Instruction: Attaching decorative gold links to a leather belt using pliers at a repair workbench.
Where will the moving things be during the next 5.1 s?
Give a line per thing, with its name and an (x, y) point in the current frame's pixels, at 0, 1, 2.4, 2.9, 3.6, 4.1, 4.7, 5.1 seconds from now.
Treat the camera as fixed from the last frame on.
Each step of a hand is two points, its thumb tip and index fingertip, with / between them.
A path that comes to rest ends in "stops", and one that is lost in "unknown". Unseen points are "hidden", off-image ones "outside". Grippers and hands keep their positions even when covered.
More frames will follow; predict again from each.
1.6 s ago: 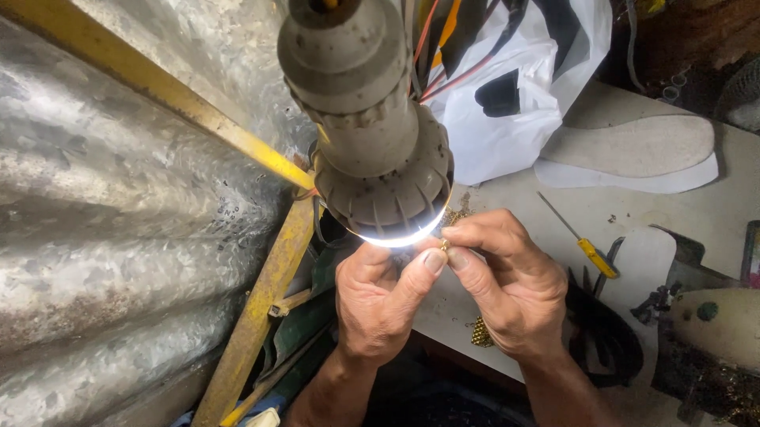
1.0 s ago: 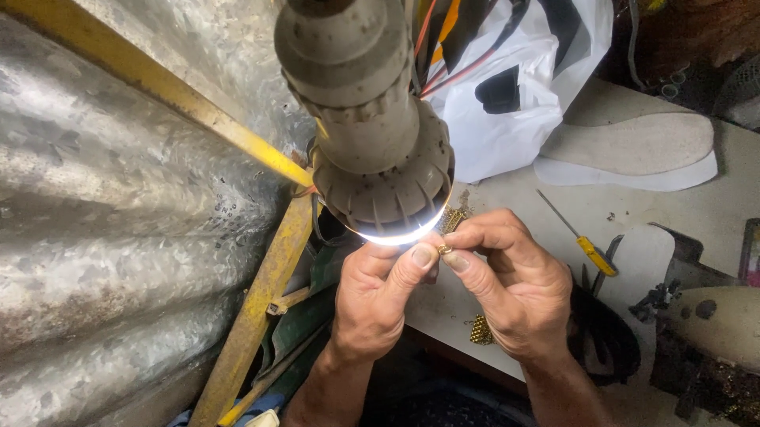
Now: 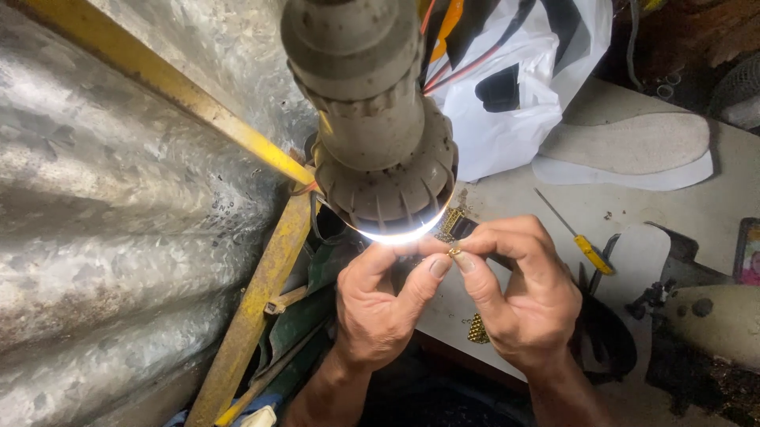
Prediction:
pliers with yellow and green handles: hidden hidden (416, 327) (419, 325) (409, 312) (414, 314) (414, 303) (408, 310)
yellow-handled screwdriver: (578, 238) (578, 238) (578, 238) (578, 238) (578, 238) (568, 226) (557, 334) (507, 340)
short gold chain: (454, 251) (474, 279) (481, 300) (473, 304) (445, 282) (451, 287) (453, 272) (446, 272)
left hand: (440, 261)/(442, 249) (436, 274)/(442, 256) (430, 352)/(414, 346) (424, 345)/(413, 338) (415, 336)/(400, 336) (424, 340)/(410, 343) (426, 325)/(409, 341) (416, 337)/(404, 337)
right hand: (464, 254)/(468, 250) (488, 284)/(488, 276) (493, 300)/(488, 296) (484, 307)/(479, 301) (578, 277)/(580, 255) (562, 238)/(574, 232) (545, 350)/(532, 321) (503, 361)/(492, 320)

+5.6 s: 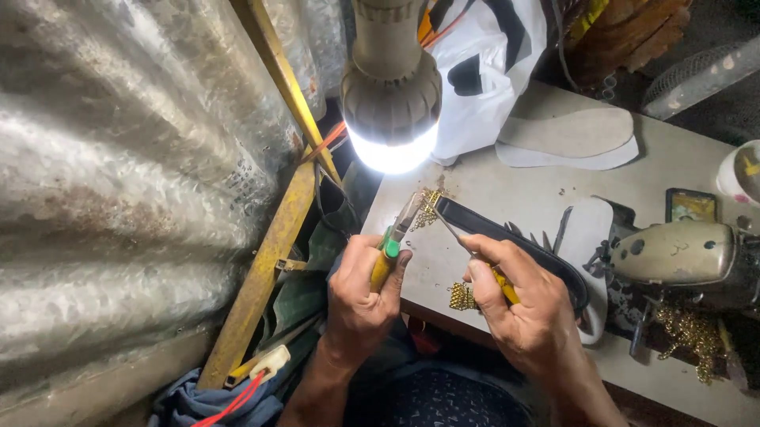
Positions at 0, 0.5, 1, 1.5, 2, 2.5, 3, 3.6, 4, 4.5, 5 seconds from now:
pliers with yellow and green handles: (394, 240) (400, 228) (401, 232) (403, 238) (410, 247) (413, 250) (402, 244) (415, 260) (424, 261) (418, 264) (419, 268)
yellow-handled screwdriver: (479, 259) (484, 244) (476, 250) (467, 256) (451, 259) (455, 259) (469, 266) (513, 198) (533, 197) stops
short gold chain: (425, 204) (434, 195) (435, 201) (436, 207) (438, 214) (441, 215) (426, 214) (442, 228) (457, 227) (460, 231) (456, 233)
left hand: (407, 258)/(396, 265) (413, 248)/(398, 251) (407, 246)/(390, 260) (410, 252)/(398, 258) (420, 261)/(412, 273) (432, 269)/(431, 269) (411, 262)/(399, 273) (427, 280)/(417, 287) (435, 281)/(425, 284) (417, 278)/(405, 285) (428, 287)/(422, 288)
right hand: (477, 269)/(463, 242) (487, 257)/(471, 231) (482, 267)/(461, 242) (473, 271)/(454, 247) (450, 284)/(441, 253) (454, 282)/(444, 252) (477, 278)/(451, 270) (500, 211)/(498, 190) (466, 235)/(453, 225) (464, 237)/(462, 229) (466, 243)/(464, 234)

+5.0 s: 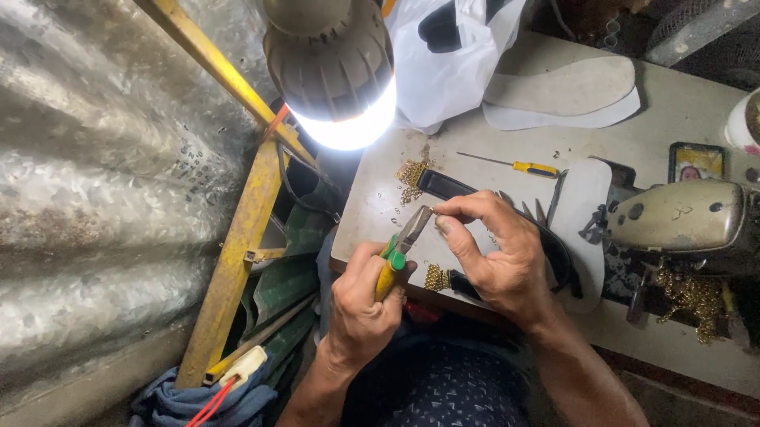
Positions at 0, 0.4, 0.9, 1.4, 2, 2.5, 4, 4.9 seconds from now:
yellow-handled screwdriver: (515, 166) (515, 166) (515, 166) (515, 166) (515, 166) (515, 167) (455, 281) (438, 270)
short gold chain: (433, 211) (442, 215) (440, 220) (440, 222) (433, 222) (418, 217) (424, 210) (430, 210)
right hand: (443, 222)/(441, 211) (451, 217)/(451, 210) (446, 223)/(447, 220) (446, 226)/(445, 221) (444, 230)/(438, 210) (515, 171)/(521, 164) (451, 299)/(447, 267) (431, 287)/(433, 259)

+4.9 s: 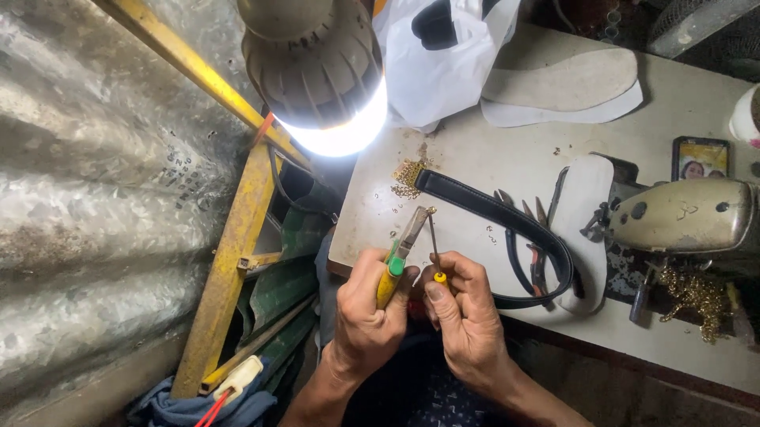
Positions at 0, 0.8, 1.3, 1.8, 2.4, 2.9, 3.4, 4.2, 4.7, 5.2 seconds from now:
pliers with yellow and green handles: (398, 255) (392, 248) (397, 255) (398, 254) (389, 257) (390, 266) (387, 269) (395, 282) stops
yellow-handled screwdriver: (438, 273) (509, 210) (518, 161) stops
short gold chain: (430, 211) (419, 209) (427, 217) (437, 220) (424, 226) (427, 235) (425, 237) (441, 248) stops
left hand: (411, 275)/(404, 283) (391, 269)/(392, 268) (412, 275)/(406, 289) (392, 284)/(394, 277) (390, 268)/(377, 282) (388, 291)/(382, 289) (381, 294)/(374, 296) (377, 300)/(378, 298) (389, 310)/(387, 307) (409, 303)/(410, 308)
right hand: (432, 290)/(433, 261) (505, 220)/(502, 196) (476, 198)/(469, 170) (445, 228)/(441, 219) (428, 223)/(427, 224) (430, 227)/(423, 222) (429, 241)/(422, 231) (448, 251)/(447, 243) (444, 255)/(444, 246) (448, 257)/(442, 240)

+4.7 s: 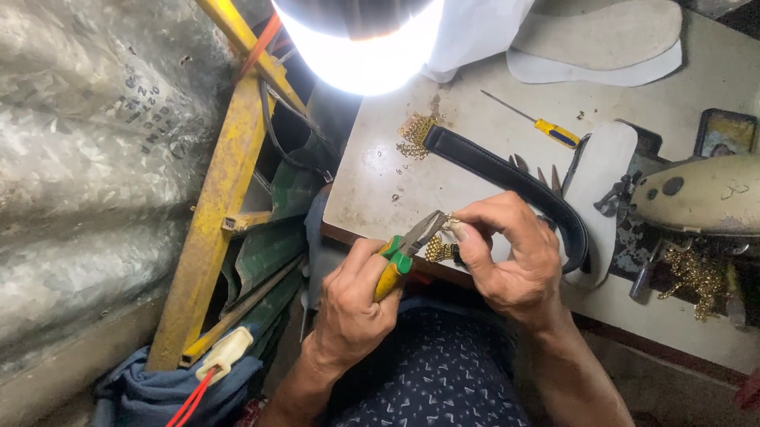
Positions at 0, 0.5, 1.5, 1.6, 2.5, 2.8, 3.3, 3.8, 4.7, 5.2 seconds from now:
pliers with yellow and green handles: (403, 253) (402, 254) (410, 254) (409, 254) (407, 255) (404, 252) (403, 247) (359, 249) (380, 234) (389, 213)
short gold chain: (450, 223) (452, 219) (456, 217) (457, 218) (454, 217) (455, 218) (461, 214) (464, 190) stops
black leather belt with gold ends: (522, 184) (522, 184) (522, 184) (522, 184) (522, 184) (522, 184) (522, 184) (521, 181) (502, 175) (499, 173)
left hand: (390, 280)/(388, 277) (415, 276)/(415, 281) (424, 275)/(419, 270) (419, 272)/(414, 266) (391, 274)/(398, 268) (383, 276)/(392, 269) (390, 267)/(394, 263) (373, 266)/(365, 269) (397, 254)/(399, 255) (409, 237)/(421, 240)
right hand: (460, 226)/(461, 215) (461, 228)/(455, 208) (465, 223)/(466, 216) (464, 222)/(465, 219) (462, 224)/(464, 216) (457, 224)/(456, 211) (467, 215)/(472, 206) (437, 262)/(452, 238) (459, 251)/(446, 229) (451, 258)/(442, 243)

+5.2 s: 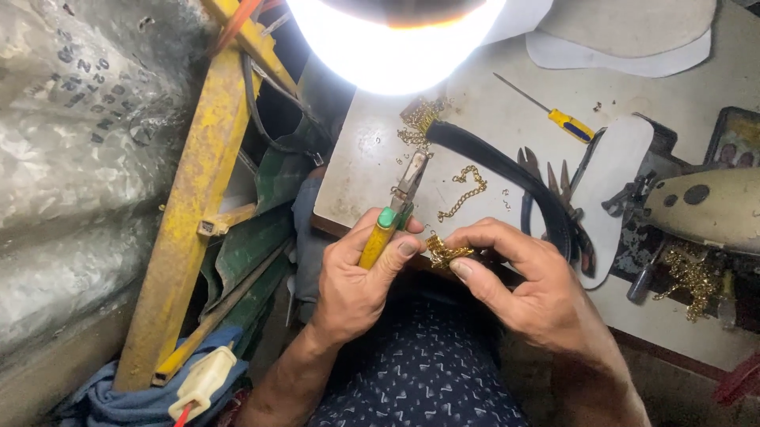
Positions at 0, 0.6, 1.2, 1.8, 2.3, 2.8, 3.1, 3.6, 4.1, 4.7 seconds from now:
pliers with yellow and green handles: (391, 212) (393, 218) (398, 227) (404, 227) (400, 225) (373, 261) (377, 266) (380, 263) stops
left hand: (414, 241)/(425, 243) (415, 248)/(425, 252) (420, 252)/(423, 240) (420, 255)/(418, 248) (413, 253)/(414, 239) (353, 284)/(362, 272) (341, 287)/(354, 287) (361, 273)/(353, 285) (354, 275)/(361, 286) (348, 282)/(362, 282)
right hand: (459, 265)/(448, 247) (453, 265)/(440, 241) (451, 265)/(437, 211) (443, 266)/(435, 247) (446, 252)/(440, 247) (451, 242)/(445, 234) (450, 242)/(443, 233) (445, 233)/(445, 226) (435, 218)/(441, 221) (437, 232)/(443, 219)

